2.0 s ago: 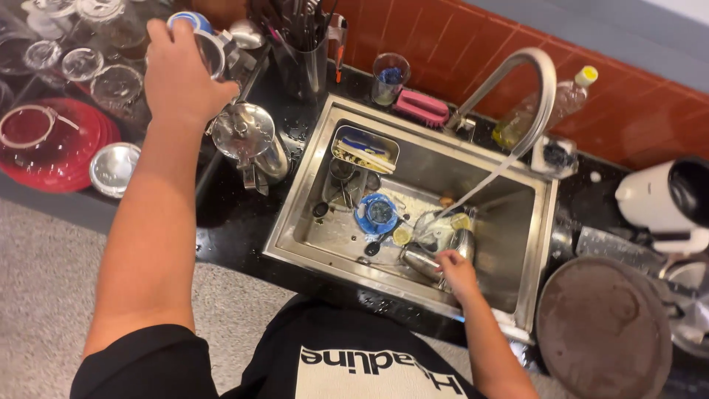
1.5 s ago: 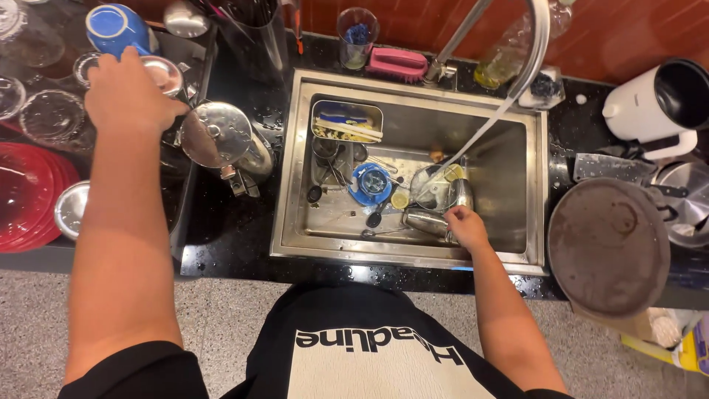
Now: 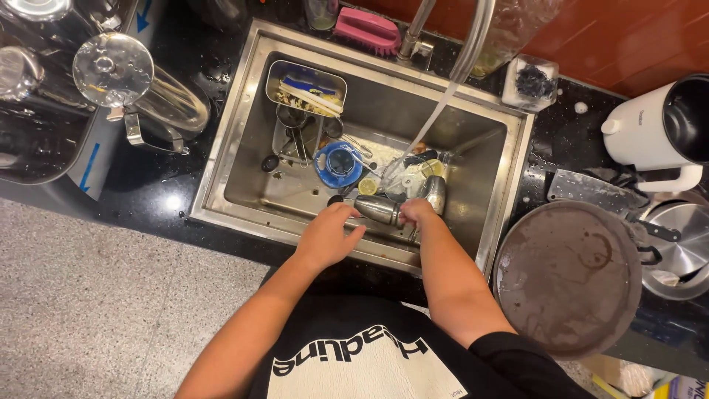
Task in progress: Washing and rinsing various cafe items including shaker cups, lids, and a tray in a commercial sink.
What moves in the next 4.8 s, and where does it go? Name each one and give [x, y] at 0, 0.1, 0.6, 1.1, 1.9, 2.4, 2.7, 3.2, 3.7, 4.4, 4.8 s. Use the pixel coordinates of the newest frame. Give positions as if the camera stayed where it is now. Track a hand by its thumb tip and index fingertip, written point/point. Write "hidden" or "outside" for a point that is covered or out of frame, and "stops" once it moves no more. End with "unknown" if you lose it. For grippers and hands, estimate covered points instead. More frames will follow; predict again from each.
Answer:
steel shaker strainer lid: hidden hidden [413, 167] [425, 161] [453, 172] [427, 176] [421, 143] [419, 139] [423, 141] stops
small steel shaker cap: hidden hidden hidden hidden [423, 159] [400, 169] [388, 161] [396, 152] [399, 151] [398, 148] [399, 145]
left hand: [362, 228]/[356, 215] [366, 226]/[361, 210] [412, 185]/[403, 149] [415, 187]/[415, 152] [428, 173]/[426, 150] [400, 180]/[387, 180] [392, 141]/[397, 148] [396, 126]/[399, 138] [398, 131]/[393, 139] [401, 126]/[403, 134] [403, 121]/[403, 131]
right hand: [401, 212]/[402, 210] [403, 210]/[403, 212] [411, 193]/[409, 186] [409, 166]/[430, 145] [456, 164]/[466, 154] [413, 185]/[436, 162] [401, 157]/[434, 121] [405, 161]/[408, 149] [404, 157]/[411, 153] [405, 157]/[410, 152] [407, 150]/[418, 149]

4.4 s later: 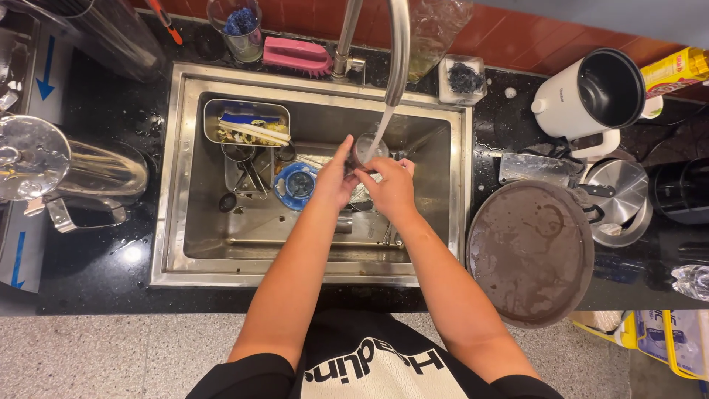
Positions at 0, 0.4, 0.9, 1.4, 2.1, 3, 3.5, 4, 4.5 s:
steel shaker strainer lid: [371, 152] [375, 150] [376, 151] [379, 162] [413, 165] [392, 185] [301, 196] outside outside
small steel shaker cap: [351, 164] [351, 161] [352, 157] [353, 153] [376, 155] [334, 201] [277, 210] outside outside
left hand: [349, 142]/[353, 149] [350, 138]/[352, 147] [352, 144]/[349, 143] [371, 145]/[364, 143] [378, 154]/[381, 148] [347, 210]/[334, 204] [303, 213]/[282, 193] outside outside
right hand: [358, 173]/[363, 167] [359, 166]/[369, 162] [358, 171]/[371, 159] [397, 147]/[373, 144] [434, 148]/[425, 149] [381, 207]/[386, 198] [329, 190]/[317, 175] outside outside

